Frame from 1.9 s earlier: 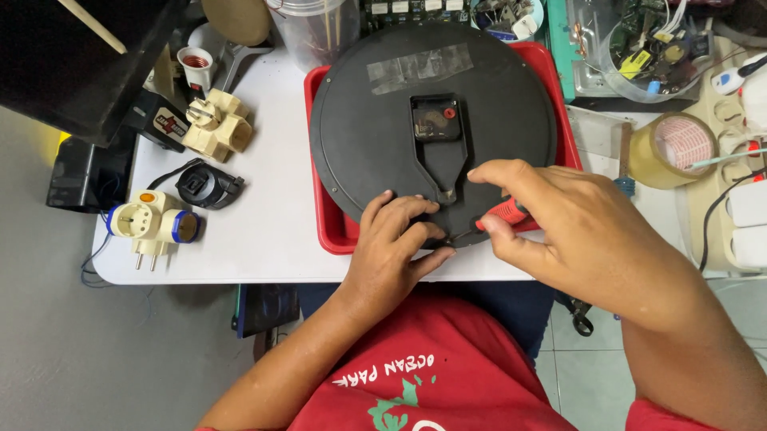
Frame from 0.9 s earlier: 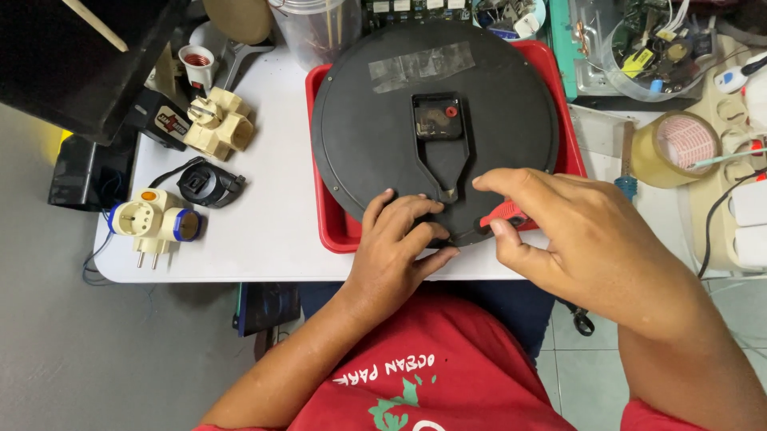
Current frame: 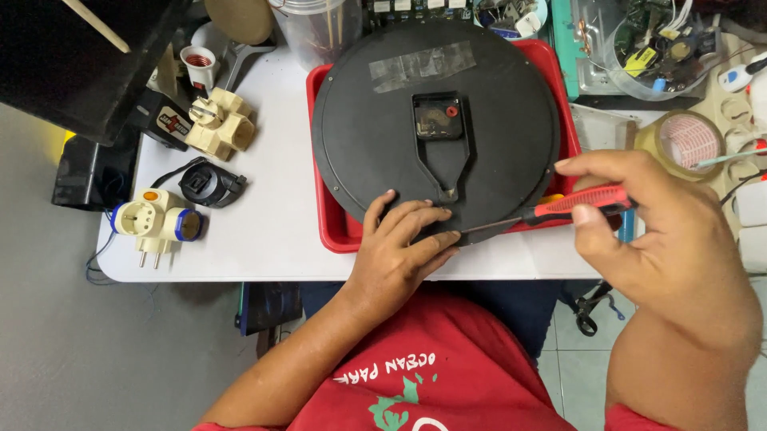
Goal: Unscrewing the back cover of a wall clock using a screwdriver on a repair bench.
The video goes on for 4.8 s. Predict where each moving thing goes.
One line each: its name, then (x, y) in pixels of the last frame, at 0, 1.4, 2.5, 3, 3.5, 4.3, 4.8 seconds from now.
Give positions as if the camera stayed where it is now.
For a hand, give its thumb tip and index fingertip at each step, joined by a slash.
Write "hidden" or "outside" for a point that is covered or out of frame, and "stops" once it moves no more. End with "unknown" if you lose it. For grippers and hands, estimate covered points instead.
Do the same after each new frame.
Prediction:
round black wall clock: (435, 132) (435, 132) (441, 130) (444, 128) (464, 129) (468, 145) (468, 142)
red and black screwdriver: (545, 213) (618, 158) (578, 178) (581, 158) (607, 181) (603, 189) (602, 186)
left hand: (456, 245)/(454, 234) (435, 240)/(419, 240) (358, 162)/(351, 169) (365, 162)/(357, 172) (368, 162)/(360, 172) (307, 102)/(304, 99) (325, 100)/(330, 92)
right hand: (583, 208)/(568, 170) (675, 172)/(670, 157) (588, 129)/(570, 117) (570, 132)/(569, 126) (638, 137)/(607, 162) (641, 146)/(605, 171) (638, 147)/(601, 171)

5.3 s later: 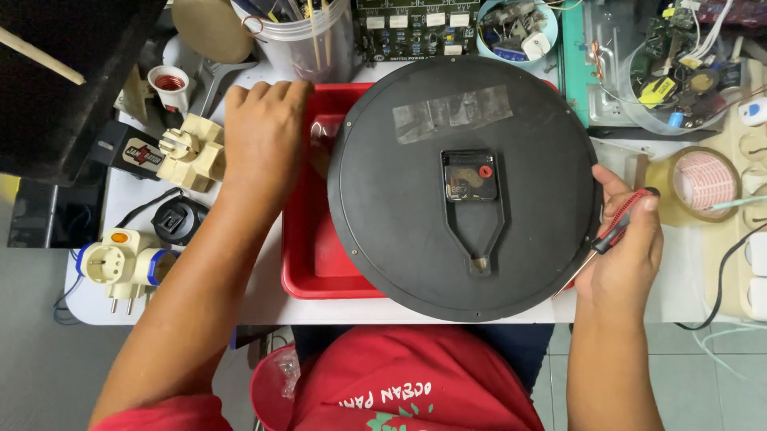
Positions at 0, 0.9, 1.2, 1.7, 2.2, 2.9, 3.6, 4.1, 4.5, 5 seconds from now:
round black wall clock: (464, 188) (463, 195) (462, 195) (463, 196) (451, 198) (448, 203) (443, 200) (441, 196) (439, 195) (435, 194)
red and black screwdriver: (608, 237) (611, 273) (610, 271) (607, 274) (591, 298) (598, 266) (583, 308) (580, 316) (581, 318) (578, 290)
left hand: (294, 128)/(303, 100) (333, 201)/(318, 175) (327, 199)/(326, 175) (324, 198)/(327, 173) (312, 169)/(319, 149) (324, 233)/(320, 205) (313, 177)/(315, 155) (312, 159)/(315, 139) (318, 162)/(317, 137) (339, 230)/(300, 192)
right hand: (652, 199)/(608, 222) (648, 229)/(608, 243) (646, 228)/(606, 240) (635, 231)/(604, 252) (603, 268)/(580, 246) (616, 230)/(598, 250) (590, 277)/(578, 237) (580, 290)/(569, 248) (584, 288)/(566, 247) (598, 251)/(568, 240)

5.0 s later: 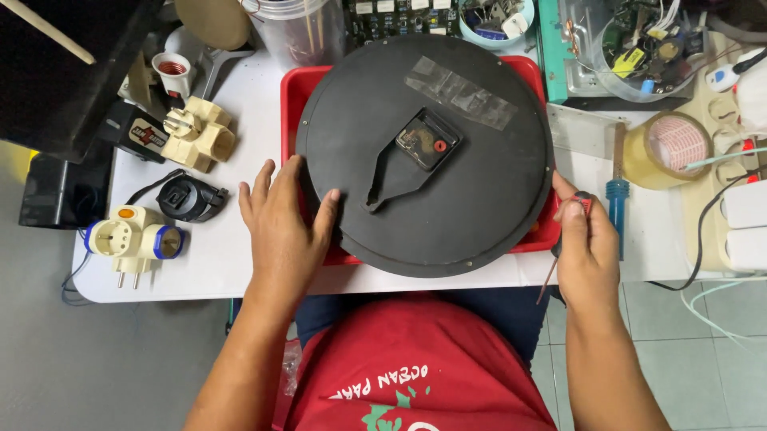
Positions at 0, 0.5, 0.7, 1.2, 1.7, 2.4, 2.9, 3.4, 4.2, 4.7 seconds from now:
round black wall clock: (424, 156) (424, 151) (424, 152) (422, 154) (432, 154) (414, 154) (409, 162) stops
red and black screwdriver: (562, 239) (557, 255) (556, 258) (556, 260) (565, 260) (553, 262) (554, 262) (553, 268) (507, 252) (504, 250)
left hand: (336, 196)/(299, 162) (325, 172)/(299, 142) (324, 171)/(297, 142) (319, 170)/(295, 138) (334, 175)/(294, 135) (322, 169)/(284, 133) (292, 174)/(271, 143) (292, 226)/(287, 194) (421, 280)/(404, 261) (418, 269)/(401, 258)
right hand: (577, 200)/(551, 195) (569, 217)/(552, 189) (566, 221)/(551, 190) (567, 219)/(547, 193) (574, 225)/(556, 239) (562, 226)/(537, 239) (565, 222)/(545, 239) (564, 231)/(546, 199) (527, 244)/(525, 228) (524, 240)/(521, 228)

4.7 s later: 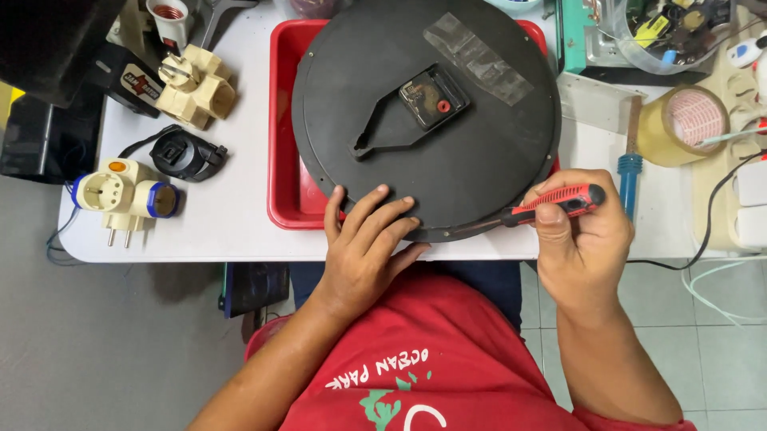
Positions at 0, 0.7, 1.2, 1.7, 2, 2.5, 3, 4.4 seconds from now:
red and black screwdriver: (524, 214) (500, 206) (488, 207) (499, 199) (498, 211) (498, 212) (502, 211) (496, 216)
right hand: (547, 201)/(541, 192) (494, 204)/(500, 190) (483, 216)/(469, 168) (475, 202)/(476, 198) (485, 211)/(473, 228) (490, 207)/(477, 227) (490, 202)/(483, 227) (512, 177)/(481, 223)

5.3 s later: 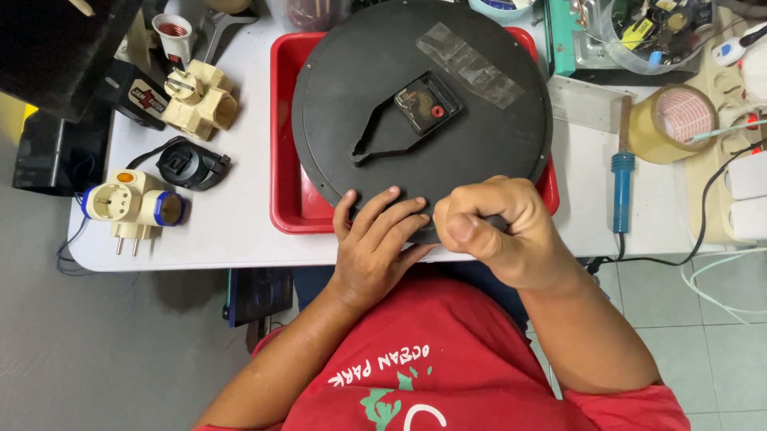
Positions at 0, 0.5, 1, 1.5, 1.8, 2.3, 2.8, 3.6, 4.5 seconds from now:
red and black screwdriver: (489, 223) (490, 223) (490, 223) (499, 212) (497, 223) (489, 231) (482, 223) (477, 241) (493, 191)
left hand: (435, 238)/(426, 215) (436, 239)/(427, 216) (453, 244)/(440, 231) (455, 233)/(442, 233) (456, 235)/(442, 235) (453, 232)/(439, 235) (454, 233)/(439, 235) stops
right hand: (444, 218)/(470, 256) (444, 204)/(463, 250) (443, 212)/(471, 252) (474, 189)/(469, 219) (473, 192)/(463, 235) (469, 193)/(462, 216) (433, 213)/(456, 247) (427, 260)/(462, 276) (454, 208)/(485, 229)

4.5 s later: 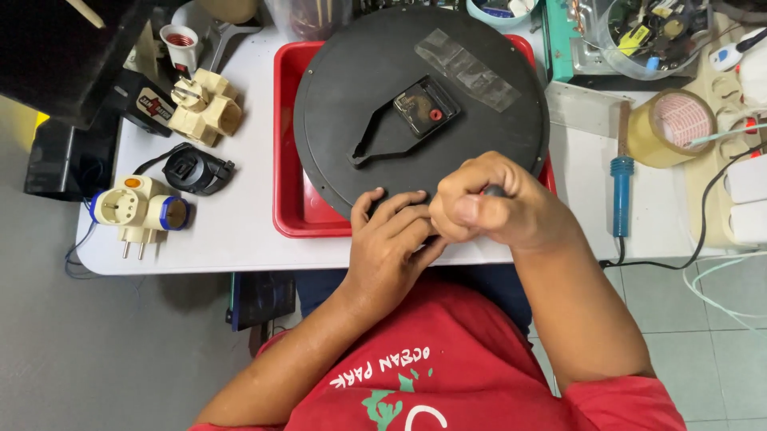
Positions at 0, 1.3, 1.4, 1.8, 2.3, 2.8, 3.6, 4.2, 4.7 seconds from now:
red and black screwdriver: (489, 194) (485, 225) (479, 230) (480, 203) (504, 230) (481, 212) (477, 234) (498, 225) (484, 212)
right hand: (451, 210)/(482, 231) (439, 214)/(453, 253) (431, 239)/(460, 264) (442, 210)/(461, 239) (485, 188)/(464, 239) (435, 209)/(469, 252) (422, 247)/(469, 273) (475, 193)/(460, 230) (441, 221)/(484, 255)

